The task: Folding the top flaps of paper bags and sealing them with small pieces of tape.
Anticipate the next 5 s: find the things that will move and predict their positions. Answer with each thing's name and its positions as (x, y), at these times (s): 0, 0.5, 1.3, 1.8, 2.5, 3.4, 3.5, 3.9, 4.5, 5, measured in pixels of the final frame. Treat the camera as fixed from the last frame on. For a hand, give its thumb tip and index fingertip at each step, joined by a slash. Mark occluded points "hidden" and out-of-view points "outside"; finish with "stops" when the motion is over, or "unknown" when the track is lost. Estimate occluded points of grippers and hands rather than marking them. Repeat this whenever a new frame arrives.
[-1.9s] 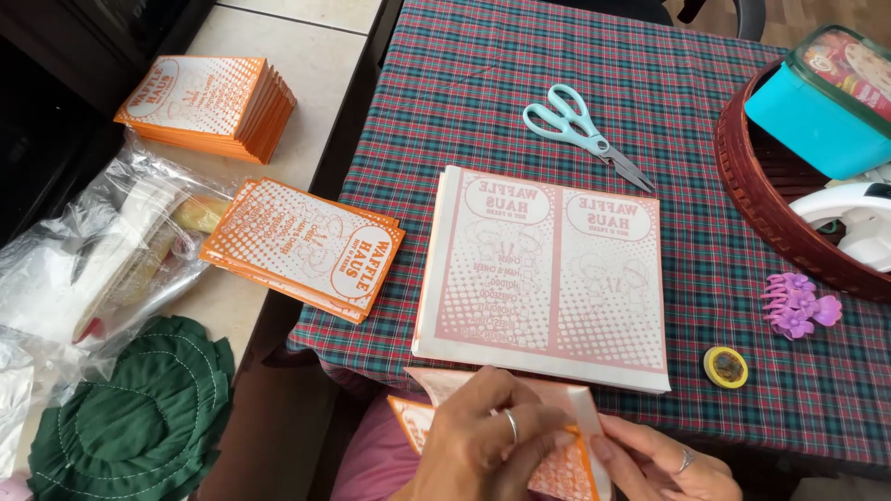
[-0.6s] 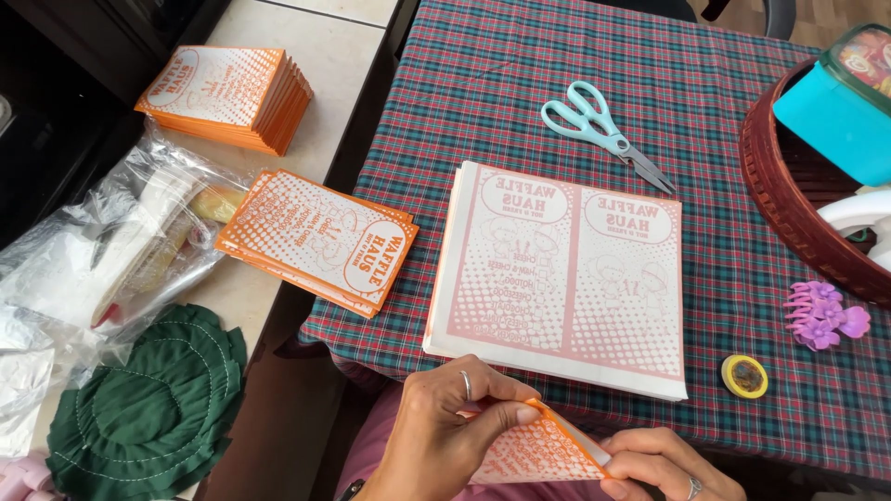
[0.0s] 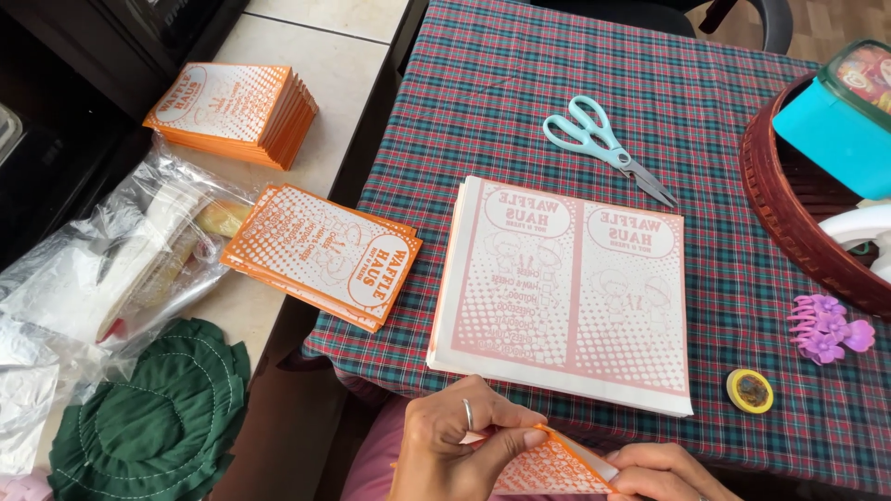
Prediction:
orange and white folded paper bag: (536, 469) (507, 464) (565, 281) (565, 283) (565, 284) (569, 281) (566, 281) (569, 277) (568, 279) (565, 284)
small yellow tape roll: (750, 391) (750, 391) (750, 391) (750, 391) (750, 391) (628, 361) (558, 362) (671, 364) (628, 268) (619, 284)
left hand: (545, 431)/(536, 424) (500, 465)/outside (511, 371)/(522, 358) (519, 371)/(519, 363) (505, 353)/(515, 358) (532, 351)/(524, 357) (528, 350)/(524, 353) (520, 352)/(533, 354) (531, 374)/(578, 364) (525, 370)/(578, 367)
right hand: (607, 499)/(601, 493) (676, 444)/(654, 444) (605, 386)/(592, 372) (603, 384)/(590, 372) (604, 380)/(595, 373) (623, 380)/(635, 351) (553, 381)/(557, 353) (657, 366)/(675, 344) (605, 282)/(621, 252) (604, 303)/(608, 271)

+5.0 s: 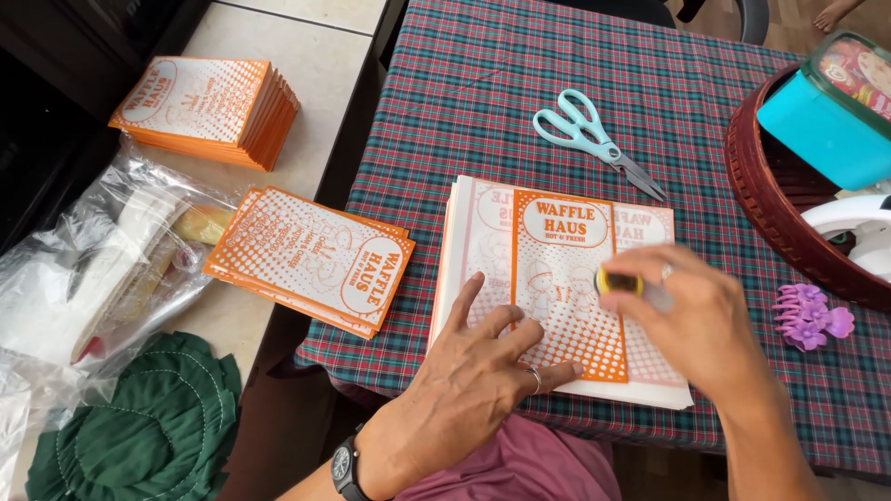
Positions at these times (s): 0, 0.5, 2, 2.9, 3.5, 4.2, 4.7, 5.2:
orange and white folded paper bag: (567, 285) (564, 281) (567, 320) (563, 286) (549, 299) (555, 308) (546, 307) (560, 307)
small yellow tape roll: (618, 283) (560, 355) (715, 300) (727, 298) (727, 298) (727, 298) (727, 298) (731, 290)
left hand: (529, 373)/(582, 369) (522, 357)/(537, 301) (541, 403)/(544, 399) (454, 307)/(450, 304) (461, 314)/(444, 294) (528, 332)/(524, 252) stops
right hand: (604, 302)/(607, 270) (545, 376)/(550, 343) (697, 300)/(713, 291) (639, 372)/(658, 323) (631, 367)/(666, 303) (641, 323)/(663, 278) (561, 336)/(589, 249) (707, 299)/(722, 276)

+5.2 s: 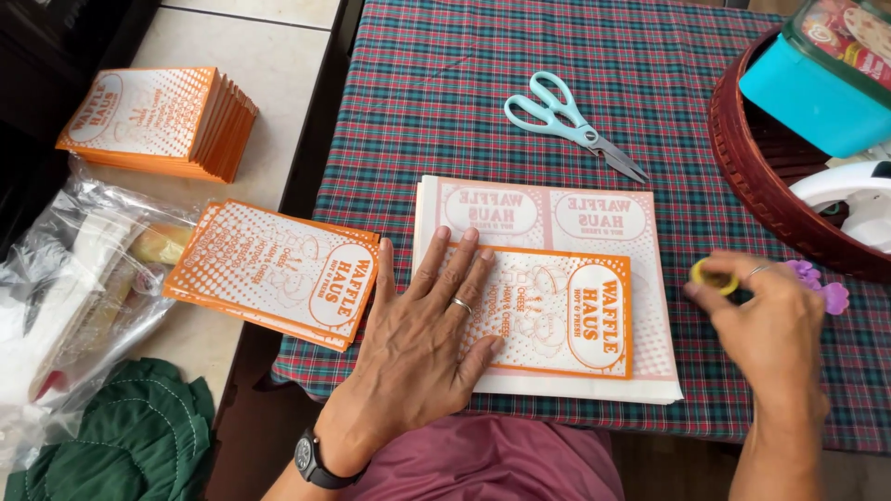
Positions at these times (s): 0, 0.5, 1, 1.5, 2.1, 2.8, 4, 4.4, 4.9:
orange and white folded paper bag: (532, 310) (527, 314) (528, 311) (528, 311) (525, 316) (492, 410) (269, 276) (276, 282) (276, 291)
small yellow tape roll: (714, 277) (506, 259) (638, 265) (587, 262) (702, 380) (734, 329) stops
left hand: (501, 340)/(488, 251) (503, 339)/(485, 252) (502, 342)/(485, 253) (503, 342)/(482, 251) (507, 348)/(490, 248) (330, 377)/(315, 341) (174, 218)/(184, 217) (173, 259)/(197, 252) (265, 274)/(251, 224)
right hand: (692, 286)/(706, 261) (508, 291)/(496, 249) (637, 292)/(629, 248) (580, 289)/(575, 246) (683, 398)/(684, 369) (713, 326)/(735, 311) stops

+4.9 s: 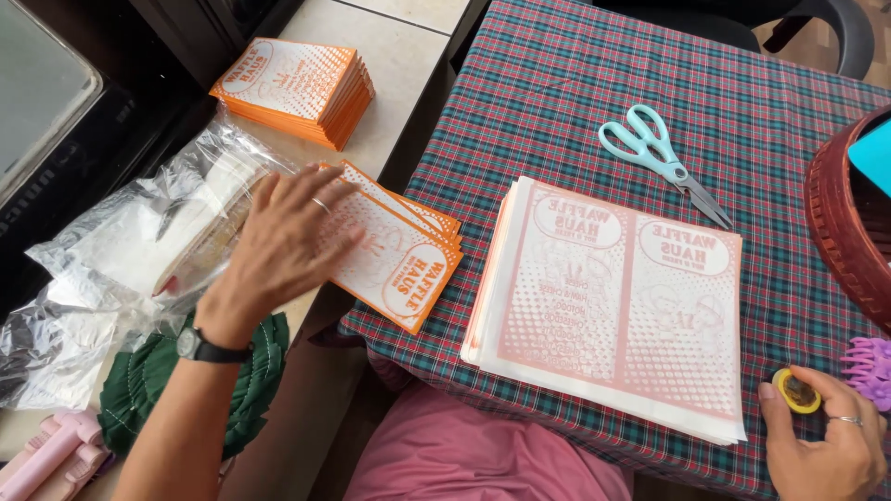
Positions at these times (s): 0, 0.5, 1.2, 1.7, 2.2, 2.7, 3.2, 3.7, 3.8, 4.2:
left hand: (362, 233)/(359, 188) (370, 246)/(371, 186) (498, 396)/(498, 314) (507, 378)/(497, 323) (607, 421)/(607, 376) (585, 430)/(581, 343) (505, 391)/(487, 334) (501, 381)/(493, 353) stops
right hand: (771, 384)/(796, 374) (766, 384)/(802, 372) (709, 439)/(749, 401) (709, 435)/(727, 412) (614, 268)/(646, 202) (598, 254)/(634, 180) (702, 446)/(732, 389) (694, 431)/(727, 403) (694, 431)/(731, 404) (696, 437)/(726, 410)

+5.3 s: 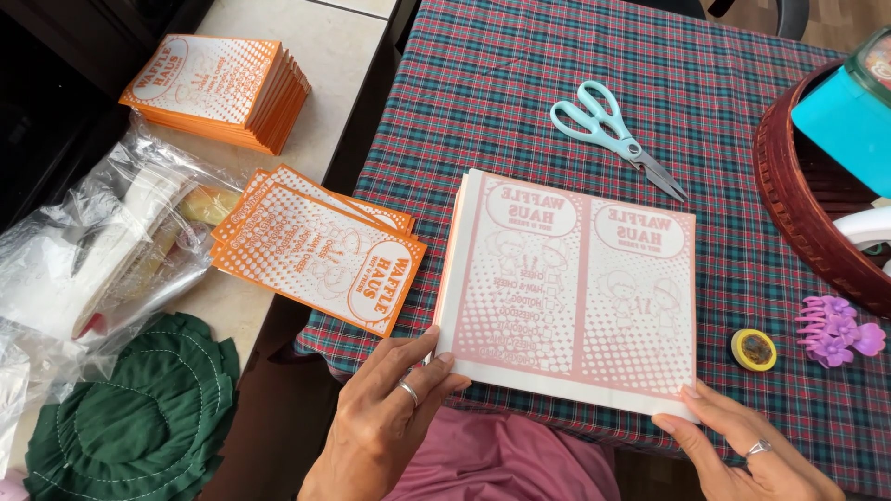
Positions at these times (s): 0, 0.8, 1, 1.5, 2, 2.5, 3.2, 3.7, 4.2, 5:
left hand: (462, 379)/(448, 361) (469, 379)/(449, 360) (465, 377)/(449, 360) (458, 376)/(456, 369) (462, 374)/(450, 362) (461, 376)/(449, 365) (525, 387)/(515, 355) (533, 381)/(513, 366) (515, 385)/(485, 311) (487, 384)/(452, 307)
right hand: (666, 415)/(682, 389) (666, 416)/(684, 382) (668, 412)/(679, 391) (665, 410)/(680, 396) (582, 408)/(594, 382) (569, 397)/(573, 375) (570, 398)/(574, 376) (572, 395)/(572, 371) (676, 382)/(709, 336) (537, 235)/(554, 163)

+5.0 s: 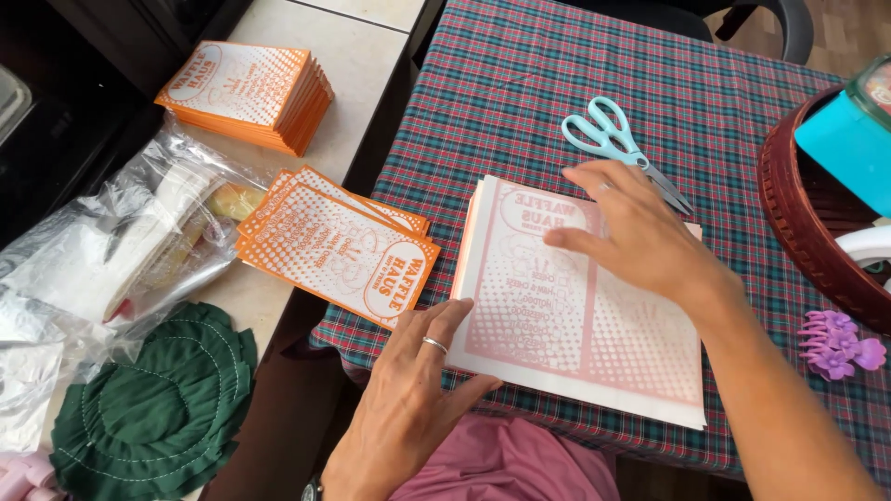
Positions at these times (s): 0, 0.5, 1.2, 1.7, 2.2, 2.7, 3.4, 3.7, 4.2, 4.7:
left hand: (498, 379)/(468, 304) (494, 389)/(466, 306) (482, 375)/(467, 342) (479, 375)/(466, 352) (502, 378)/(469, 343) (574, 385)/(566, 370) (575, 379)/(560, 374) (576, 377)/(560, 371) (580, 385)/(560, 370) (582, 384)/(560, 370)
right hand: (549, 239)/(567, 173) (570, 244)/(594, 162) (692, 423)/(697, 391) (682, 418)/(685, 396) (677, 413)/(686, 402) (676, 411)/(685, 406) (667, 403)/(673, 393) (607, 395)/(609, 381) (611, 383)/(609, 374) (601, 383)/(607, 374)

